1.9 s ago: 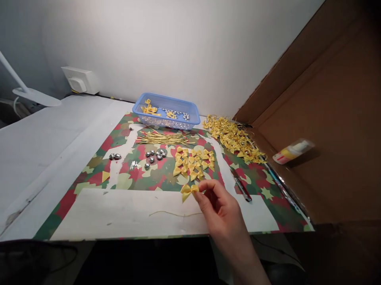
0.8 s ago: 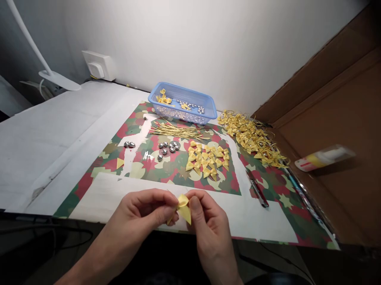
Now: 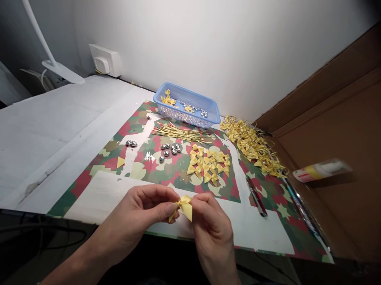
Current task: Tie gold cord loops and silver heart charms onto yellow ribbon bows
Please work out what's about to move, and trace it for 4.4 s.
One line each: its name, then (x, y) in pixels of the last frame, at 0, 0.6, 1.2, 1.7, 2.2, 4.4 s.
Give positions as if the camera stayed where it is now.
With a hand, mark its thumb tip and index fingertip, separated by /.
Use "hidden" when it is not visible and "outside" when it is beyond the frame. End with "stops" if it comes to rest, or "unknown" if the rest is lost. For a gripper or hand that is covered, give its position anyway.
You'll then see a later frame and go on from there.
yellow ribbon bow: (183, 207) (185, 208) (184, 210) (186, 209) (186, 210) (190, 210)
left hand: (180, 204)/(178, 202) (181, 203)/(181, 206) (182, 208)/(183, 211) (182, 206)/(184, 210) (182, 207)/(186, 213) (183, 209)/(190, 211)
right hand: (193, 207)/(180, 209) (192, 208)/(177, 209) (190, 209)/(181, 221) (193, 210)/(181, 222) (192, 209)/(179, 218) (236, 214)/(220, 200)

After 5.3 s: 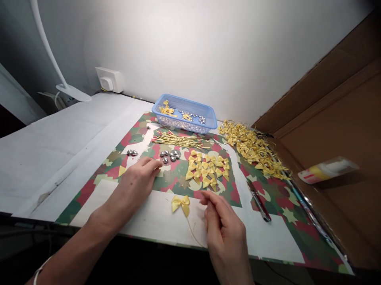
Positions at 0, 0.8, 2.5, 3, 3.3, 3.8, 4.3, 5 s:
silver heart charm: hidden (172, 220) (181, 209) stops
needle with gold thread: (194, 232) (179, 222) hidden hidden hidden (200, 220) (187, 211) (186, 209)
left hand: (161, 168)/(167, 171) (173, 217)/(170, 201) (175, 205)/(187, 191) (175, 205)/(180, 193) (175, 195)/(177, 197) (177, 201)/(183, 200) (173, 201)/(180, 200) (167, 206)/(180, 209)
right hand: (208, 203)/(200, 193) (189, 226)/(179, 227) unknown

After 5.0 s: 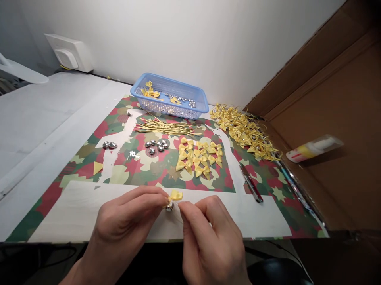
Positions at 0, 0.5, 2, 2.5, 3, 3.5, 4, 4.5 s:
yellow ribbon bow: (174, 196) (174, 199) (176, 203) (174, 204) (175, 206) (172, 205) (168, 204) (172, 204)
silver heart charm: (169, 207) (170, 207) (172, 212) (169, 215) (170, 216) (167, 217) (164, 218) (172, 207)
needle with gold thread: (176, 205) (176, 207) (175, 212) (175, 213) (168, 198) (186, 184) (200, 173) (226, 176)
left hand: (155, 203)/(169, 206) (151, 210)/(168, 211) (159, 211)/(172, 214) (154, 210)/(166, 212) (159, 210)/(172, 217) (160, 217)/(178, 224) (165, 199)/(167, 206) (164, 198)/(166, 207)
right hand: (194, 211)/(179, 210) (190, 215)/(179, 211) (190, 212)/(177, 215) (187, 213)/(171, 213) (172, 211)/(180, 203) (176, 194)/(180, 206) (223, 147)/(228, 153) (276, 144)/(283, 149)

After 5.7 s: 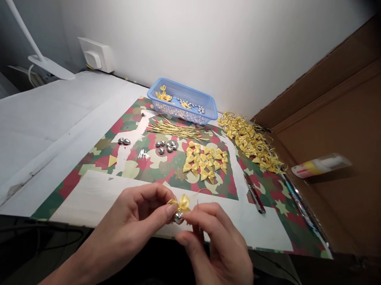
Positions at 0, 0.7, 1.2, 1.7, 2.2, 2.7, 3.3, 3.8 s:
yellow ribbon bow: (180, 205) (179, 218) (182, 220) (175, 210) (175, 206) (176, 216) (184, 239) (179, 207)
silver heart charm: (179, 218) (175, 220) (180, 228) (176, 218) (174, 215) (173, 222) (178, 243) hidden
needle with gold thread: (198, 207) (187, 199) (187, 201) (186, 194) (180, 197) (184, 209) (185, 216) hidden
left hand: (180, 201)/(175, 213) (174, 212)/(179, 214) (181, 225)/(182, 222) (179, 216)/(178, 193) (176, 220)/(178, 190) (180, 221)/(181, 210) (184, 246)/(187, 180) (168, 196)/(174, 190)
right hand: (187, 221)/(184, 219) (183, 211)/(179, 222) (193, 199)/(187, 211) (183, 203)/(180, 216) (183, 204)/(182, 224) (190, 204)/(187, 216) (185, 222)/(171, 214) (190, 201)/(189, 215)

